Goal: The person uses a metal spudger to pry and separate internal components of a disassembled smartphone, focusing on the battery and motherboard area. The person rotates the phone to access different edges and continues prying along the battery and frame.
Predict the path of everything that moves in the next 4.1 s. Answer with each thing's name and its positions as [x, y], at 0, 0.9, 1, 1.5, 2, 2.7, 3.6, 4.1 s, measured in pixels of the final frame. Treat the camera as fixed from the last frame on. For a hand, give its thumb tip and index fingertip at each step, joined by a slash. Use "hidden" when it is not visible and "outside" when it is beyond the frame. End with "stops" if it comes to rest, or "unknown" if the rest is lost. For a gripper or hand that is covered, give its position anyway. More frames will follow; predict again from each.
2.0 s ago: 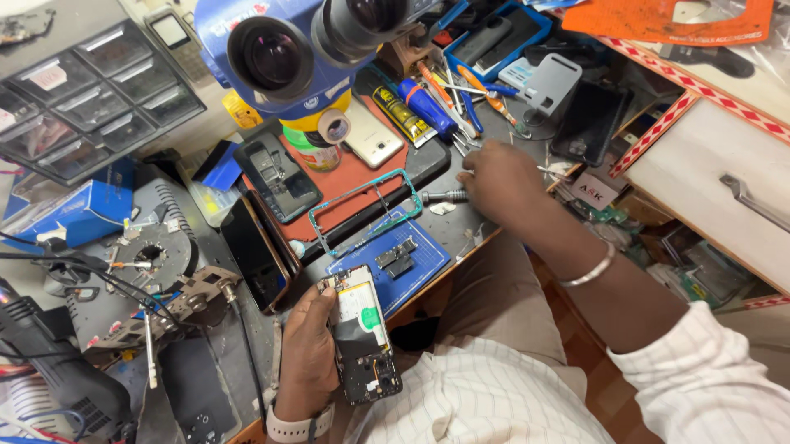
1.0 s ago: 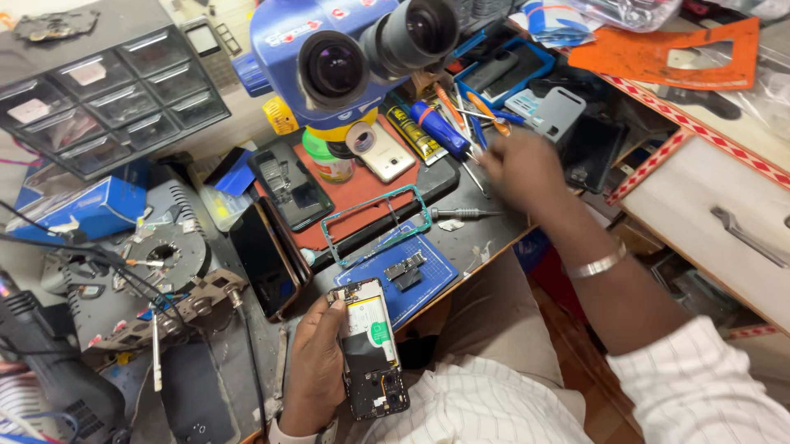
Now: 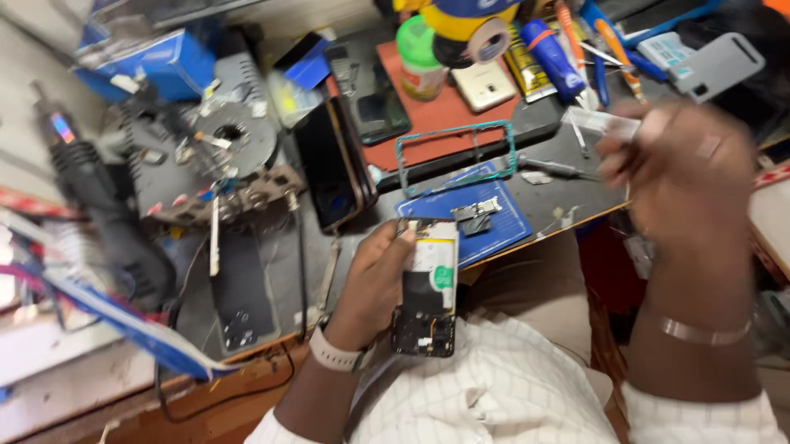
opened smartphone with exposed battery: [427, 287] [432, 296] [433, 296] [429, 297] [426, 299] [427, 300] [418, 301] [419, 302]
silver metal spudger: [611, 125] [511, 267] [511, 268] [502, 264] [499, 275] [487, 291] [486, 278] [485, 285]
left hand: [412, 235]/[432, 233] [429, 247]/[444, 249] [429, 246]/[442, 248] [423, 246]/[438, 245] [418, 246]/[437, 246] [420, 250]/[431, 253] [412, 243]/[433, 244] [415, 241]/[442, 240]
right hand: [656, 135]/[644, 137] [497, 270]/[500, 260] [495, 270]/[498, 260] [487, 269]/[485, 261] [482, 276]/[489, 264] [470, 286]/[472, 272] [476, 282]/[479, 263] [469, 290]/[473, 267]

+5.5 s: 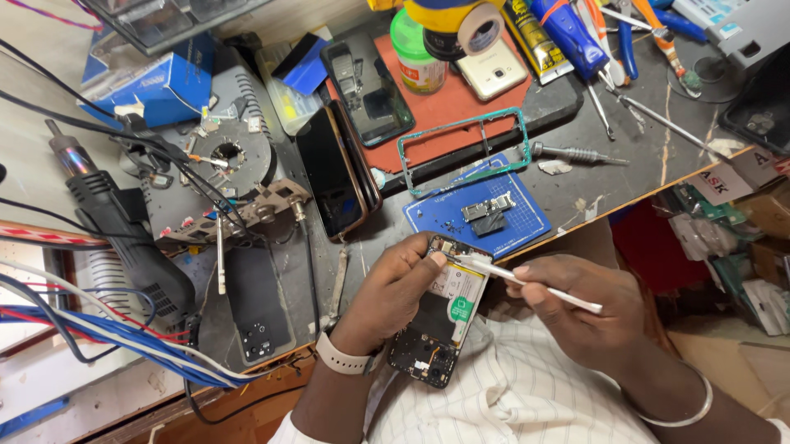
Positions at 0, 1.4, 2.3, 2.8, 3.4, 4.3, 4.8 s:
opened smartphone with exposed battery: [441, 311] [456, 332] [462, 354] [452, 351] [455, 347] [473, 307] [481, 316]
silver metal spudger: [528, 284] [647, 257] [565, 373] [542, 366] [535, 352] [556, 318] [565, 326]
left hand: [442, 253]/[462, 257] [460, 282]/[475, 278] [456, 324]/[466, 283] [447, 311]/[458, 281] [448, 295]/[469, 280] [456, 253]/[493, 237] [465, 271]/[492, 237]
right hand: [528, 286]/[524, 270] [639, 244]/[585, 236] [518, 358]/[522, 339] [502, 349]/[500, 333] [493, 331]/[498, 319] [506, 296]/[518, 282] [513, 304]/[525, 288]

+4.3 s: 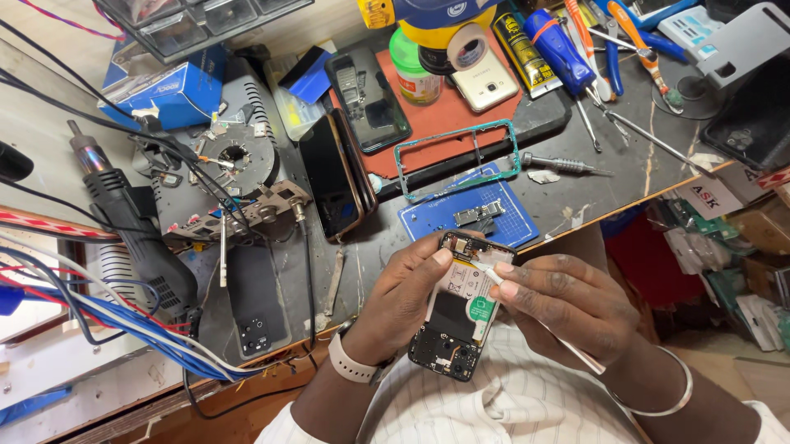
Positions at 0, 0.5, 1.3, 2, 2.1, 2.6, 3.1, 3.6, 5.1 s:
opened smartphone with exposed battery: [462, 307] [469, 316] [478, 330] [475, 331] [474, 331] [473, 332] [474, 330] [471, 331] [475, 339]
silver metal spudger: [538, 317] [547, 326] [553, 339] [552, 338] [549, 334] [546, 337] [560, 332] [556, 329] [523, 300]
left hand: [447, 255]/[483, 241] [456, 272]/[482, 241] [464, 295]/[482, 256] [463, 293]/[479, 256] [462, 292]/[477, 257] [460, 296]/[464, 270] [462, 288]/[462, 263] [464, 288]/[463, 263] [481, 287]/[479, 271]
right hand: [493, 297]/[503, 282] [500, 305]/[509, 288] [513, 320]/[517, 307] [508, 313]/[513, 301] [506, 314]/[512, 302] [505, 317]/[509, 305] [515, 309]/[520, 300] [508, 311]/[513, 297] [509, 303]/[486, 286]

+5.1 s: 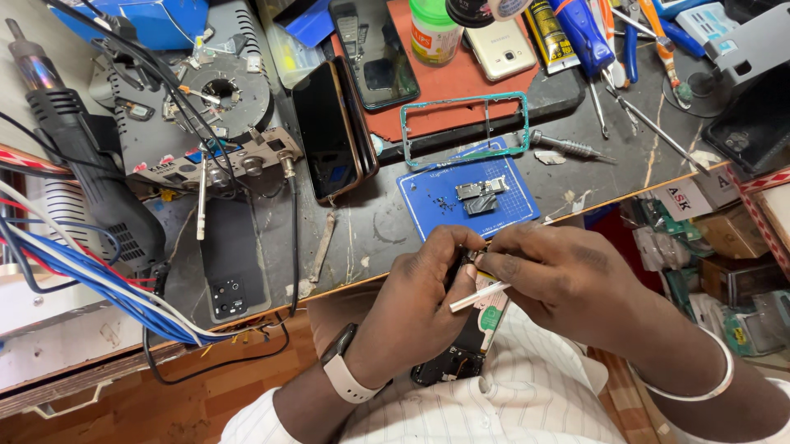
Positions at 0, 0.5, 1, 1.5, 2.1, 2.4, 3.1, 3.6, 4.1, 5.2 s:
silver metal spudger: [518, 281] [517, 282] [490, 337] [703, 350] [550, 324] [547, 322] [547, 320] [535, 332] [523, 335] [561, 322]
left hand: [478, 265]/[476, 248] [487, 270]/[482, 243] [464, 266]/[473, 244] [460, 280]/[460, 255] [451, 275]/[450, 251] [451, 276]/[451, 252] [451, 277]/[450, 253] [452, 273]/[451, 250] [451, 270]/[447, 246] [449, 278]/[447, 252]
right hand: [502, 283]/[483, 264] [495, 284]/[492, 261] [483, 331]/[475, 305] [673, 338]/[628, 307] [521, 318]/[520, 295] [517, 317]/[517, 292] [517, 315]/[518, 292] [508, 319]/[508, 295] [504, 334]/[502, 303] [528, 310]/[533, 293]

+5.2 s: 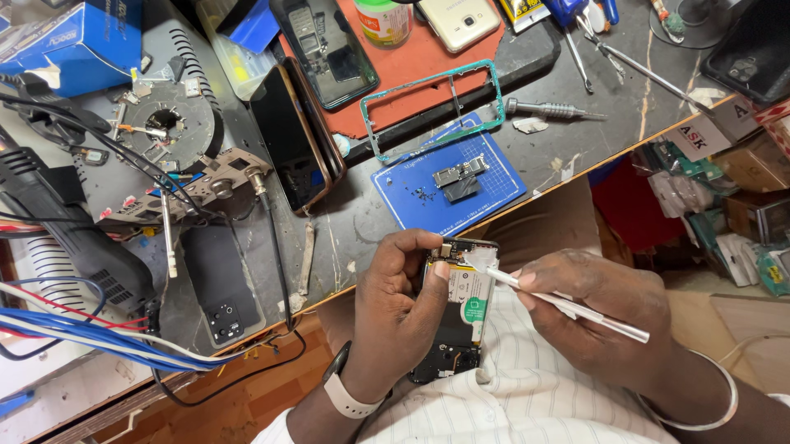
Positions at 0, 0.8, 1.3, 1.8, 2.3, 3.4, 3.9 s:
silver metal spudger: [560, 303] [547, 298] [541, 303] [548, 307] [545, 306] [533, 316] [511, 320]
right hand: [526, 294]/[528, 277] [515, 301]/[521, 283] [510, 298]/[514, 283] [512, 301]/[522, 284] [512, 302]/[518, 284] [507, 312]/[504, 288] [491, 318]/[490, 298]

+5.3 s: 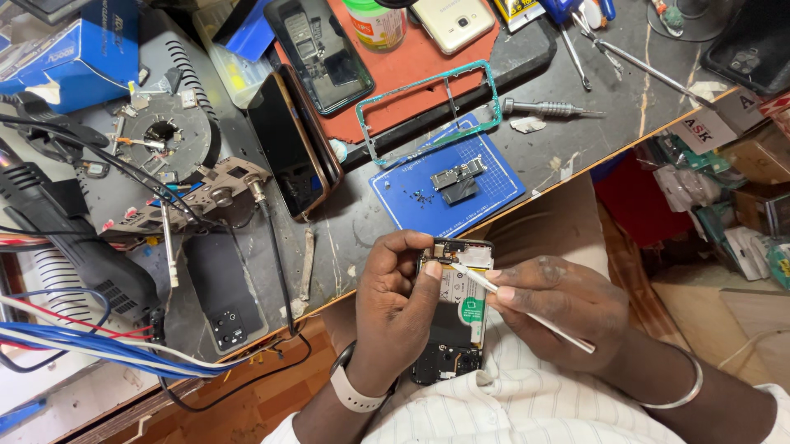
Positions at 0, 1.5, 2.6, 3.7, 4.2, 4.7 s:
silver metal spudger: [521, 307] [525, 301] [523, 299] [509, 286] [535, 290] [507, 287]
left hand: [436, 266]/[429, 240] [446, 268]/[441, 236] [442, 270]/[435, 242] [446, 282]/[440, 252] [440, 283]/[425, 241] [450, 283]/[453, 277]
right hand: [494, 305]/[500, 287] [494, 293]/[500, 281] [520, 315]/[530, 270] [519, 303]/[527, 283] [525, 300]/[530, 274] [516, 298]/[529, 279]

